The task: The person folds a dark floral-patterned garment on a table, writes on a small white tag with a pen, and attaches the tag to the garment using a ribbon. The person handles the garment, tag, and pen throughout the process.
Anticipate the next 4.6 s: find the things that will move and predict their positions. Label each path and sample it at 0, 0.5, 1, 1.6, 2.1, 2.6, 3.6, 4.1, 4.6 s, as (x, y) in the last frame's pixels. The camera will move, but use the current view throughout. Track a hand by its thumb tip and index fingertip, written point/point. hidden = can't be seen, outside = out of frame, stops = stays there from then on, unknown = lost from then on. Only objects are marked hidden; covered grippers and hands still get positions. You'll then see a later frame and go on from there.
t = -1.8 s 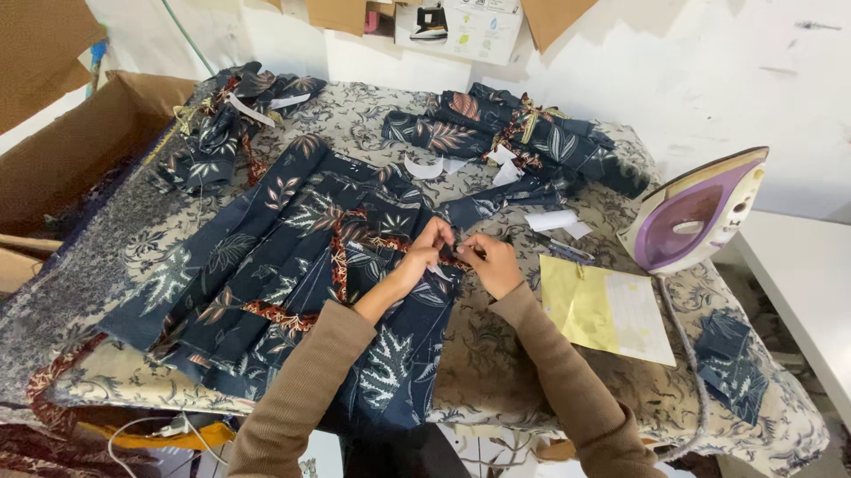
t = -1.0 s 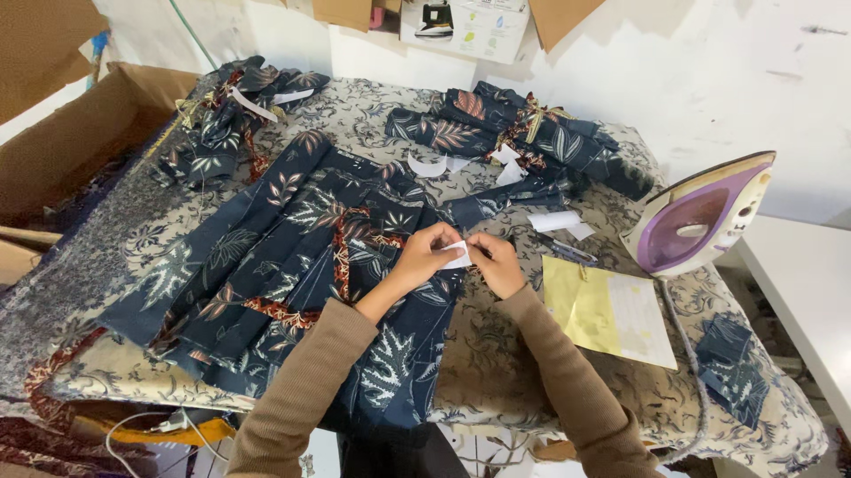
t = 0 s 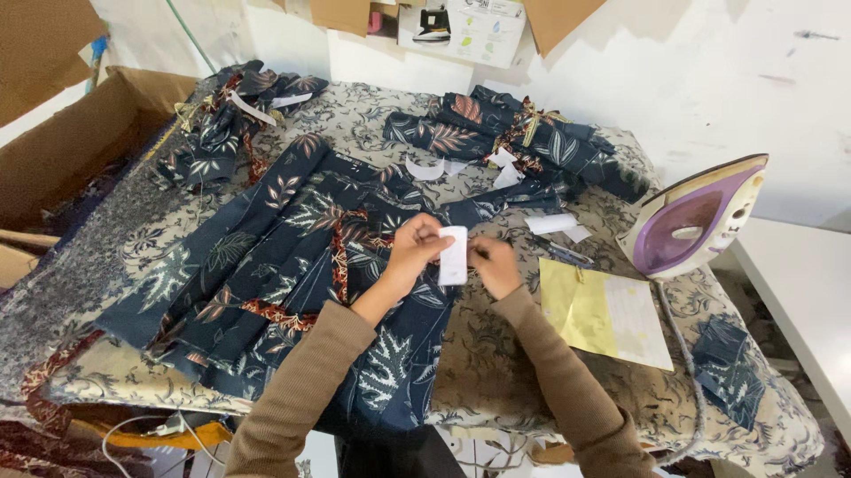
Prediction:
small white paper tag: (453, 255) (454, 256) (449, 256) (453, 254) (455, 255) (441, 273) (449, 278) (454, 265) (442, 248)
left hand: (450, 240)/(441, 234) (456, 257)/(457, 240) (450, 255)/(456, 236) (455, 248)/(452, 241) (454, 247)/(456, 236) (449, 245)/(453, 249) (462, 261)/(465, 270) (459, 258)/(459, 252) (463, 250)/(453, 239)

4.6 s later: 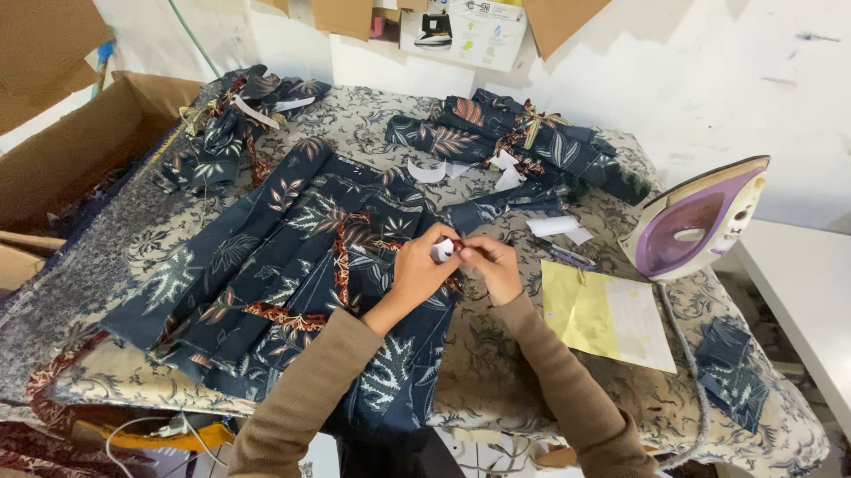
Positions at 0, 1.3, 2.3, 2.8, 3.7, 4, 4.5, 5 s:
small white paper tag: (443, 250) (447, 262) (443, 287) (449, 268) (438, 261) (420, 280) (428, 269) (437, 255)
left hand: (464, 252)/(454, 241) (446, 239)/(447, 237) (449, 244)/(473, 271) (448, 256)/(455, 258) (449, 257)/(453, 262) (445, 262)/(451, 265) (459, 266)/(460, 259) (452, 258)/(446, 245)
right hand: (467, 250)/(463, 247) (465, 246)/(465, 253) (461, 260)/(462, 256) (467, 264)/(482, 264) (457, 265)/(470, 268) (454, 264)/(466, 265) (476, 247)/(477, 249) (462, 257)/(458, 254)

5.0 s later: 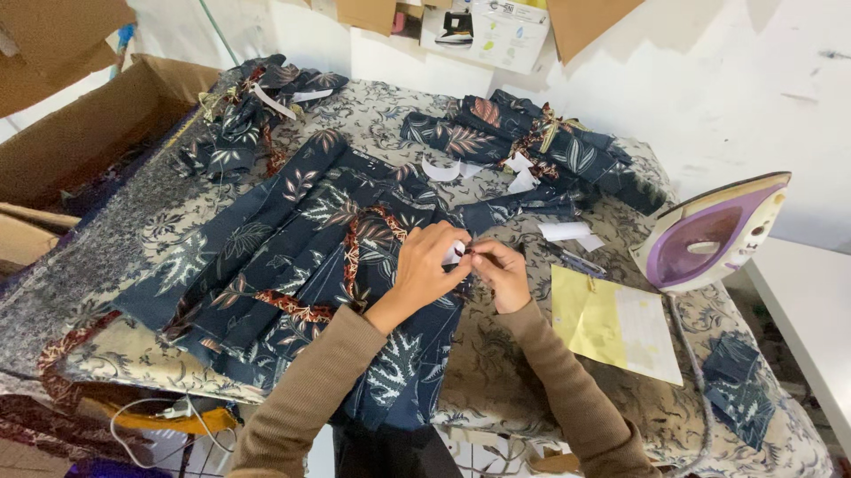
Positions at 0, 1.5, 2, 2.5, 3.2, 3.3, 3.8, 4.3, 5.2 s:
small white paper tag: (455, 252) hidden (607, 241) (574, 225) (590, 239) (593, 248) (563, 250) (538, 285) (492, 348)
red patterned fabric ribbon: (351, 252) (452, 342) (451, 342) (449, 344) (436, 338) (431, 339) (442, 342) (434, 317) (518, 332)
folded dark floral garment: (350, 272) (350, 272) (350, 272) (339, 289) (333, 281) (328, 278) (334, 283) (347, 234) (501, 271)
left hand: (469, 257)/(465, 243) (381, 294)/(360, 260) (338, 301)/(306, 274) (343, 305)/(337, 281) (315, 288)/(308, 291) (309, 289)/(300, 283) (344, 289)/(332, 261) (346, 247)/(339, 224) (497, 261)/(498, 238)
right hand: (477, 256)/(473, 253) (818, 312)/(847, 318) (573, 245)/(573, 245) (531, 254)/(529, 254) (612, 230)/(609, 229) (610, 232)/(609, 232) (582, 239)/(580, 239) (516, 256)/(510, 250) (500, 276)/(495, 265)

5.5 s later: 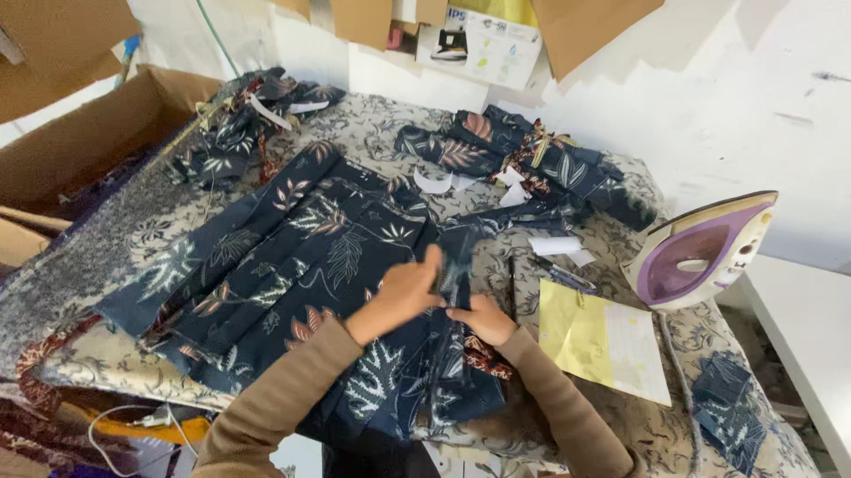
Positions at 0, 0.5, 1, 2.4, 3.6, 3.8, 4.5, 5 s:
small white paper tag: (462, 351) (456, 333) (404, 282) (405, 300) (480, 296) (481, 314) (477, 337) (476, 357)
red patterned fabric ribbon: (485, 356) (486, 364) (476, 364) (471, 376) (470, 364) (493, 331) (475, 299) (477, 278)
folded dark floral garment: (459, 319) (452, 322) (439, 323) (441, 337) (440, 346) stops
left hand: (442, 302)/(433, 268) (439, 301)/(443, 293) (383, 288)/(387, 287) (400, 299)/(405, 300) (451, 296)/(458, 300) (455, 312)/(459, 311) (458, 314)/(466, 309) (462, 328)/(470, 320)
right hand: (449, 313)/(449, 306) (446, 313)/(472, 273) (436, 318)/(440, 285) (418, 335)/(430, 316) (476, 369)/(466, 356) (539, 329)/(525, 308) (473, 299)/(469, 297) (493, 272)/(487, 273)

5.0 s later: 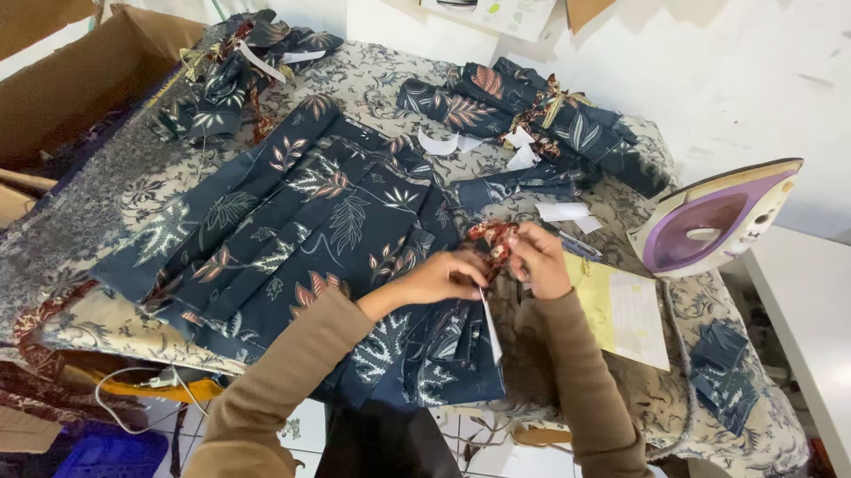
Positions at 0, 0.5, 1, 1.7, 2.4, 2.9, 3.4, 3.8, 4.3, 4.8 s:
small white paper tag: (491, 327) (493, 280) hidden hidden (498, 321) (451, 312) (460, 315) (470, 278) (442, 263) (452, 276)
red patterned fabric ribbon: (493, 246) (480, 252) (499, 256) (502, 245) (521, 255) (430, 228) (418, 221) (451, 225) (468, 259) (486, 244)
folded dark floral garment: (459, 316) (460, 312) (463, 309) (464, 303) (481, 314) (426, 299) (418, 290) (470, 299) (484, 310) (468, 319)
left hand: (477, 297)/(485, 289) (470, 267)/(464, 233) (466, 256)/(462, 220) (466, 253)/(471, 216) (472, 253)/(478, 234) (403, 198)/(411, 194) (380, 184)/(385, 177) (397, 192)/(403, 194) (432, 226)/(447, 206) (467, 292)/(475, 247)
right hand: (510, 240)/(504, 241) (513, 255)/(518, 248) (466, 278)/(464, 265) (473, 270)/(469, 247) (476, 309)/(482, 271) (443, 282)/(453, 281) (453, 295)/(443, 294) (479, 268)/(463, 260) (443, 291)/(446, 283) (478, 261)/(481, 249)

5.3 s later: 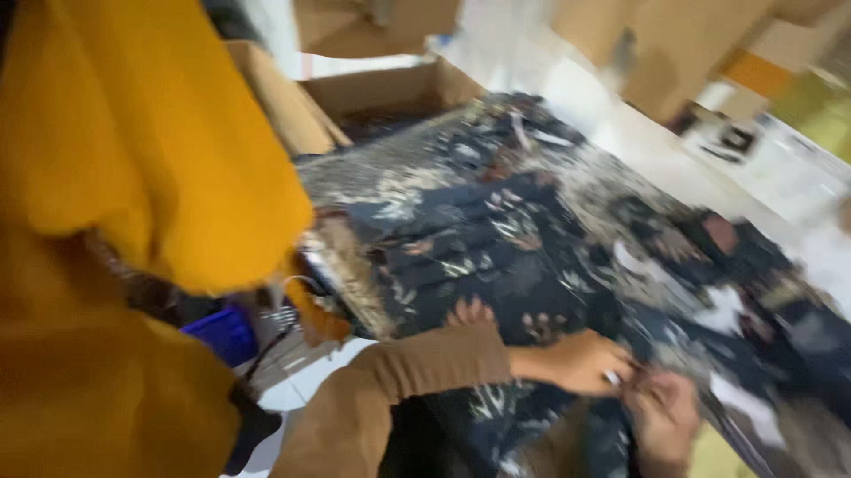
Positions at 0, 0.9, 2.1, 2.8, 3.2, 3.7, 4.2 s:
small white paper tag: (605, 360) (565, 310) hidden (578, 313) stops
red patterned fabric ribbon: (662, 380) (626, 365) (625, 364) (629, 363) stops
folded dark floral garment: (612, 405) (604, 411) (590, 411) (604, 411) stops
small dark thread snips: (766, 461) (766, 461) (754, 418) (656, 395) stops
left hand: (616, 392)/(624, 385) (637, 331)/(608, 334) (631, 347)/(649, 334) (642, 358)/(642, 343) (642, 361)/(643, 347) (643, 364)/(648, 349) (645, 364)/(654, 351)
right hand: (637, 390)/(651, 377) (612, 406)/(614, 417) (751, 426)/(760, 420) (654, 393)/(662, 395) stops

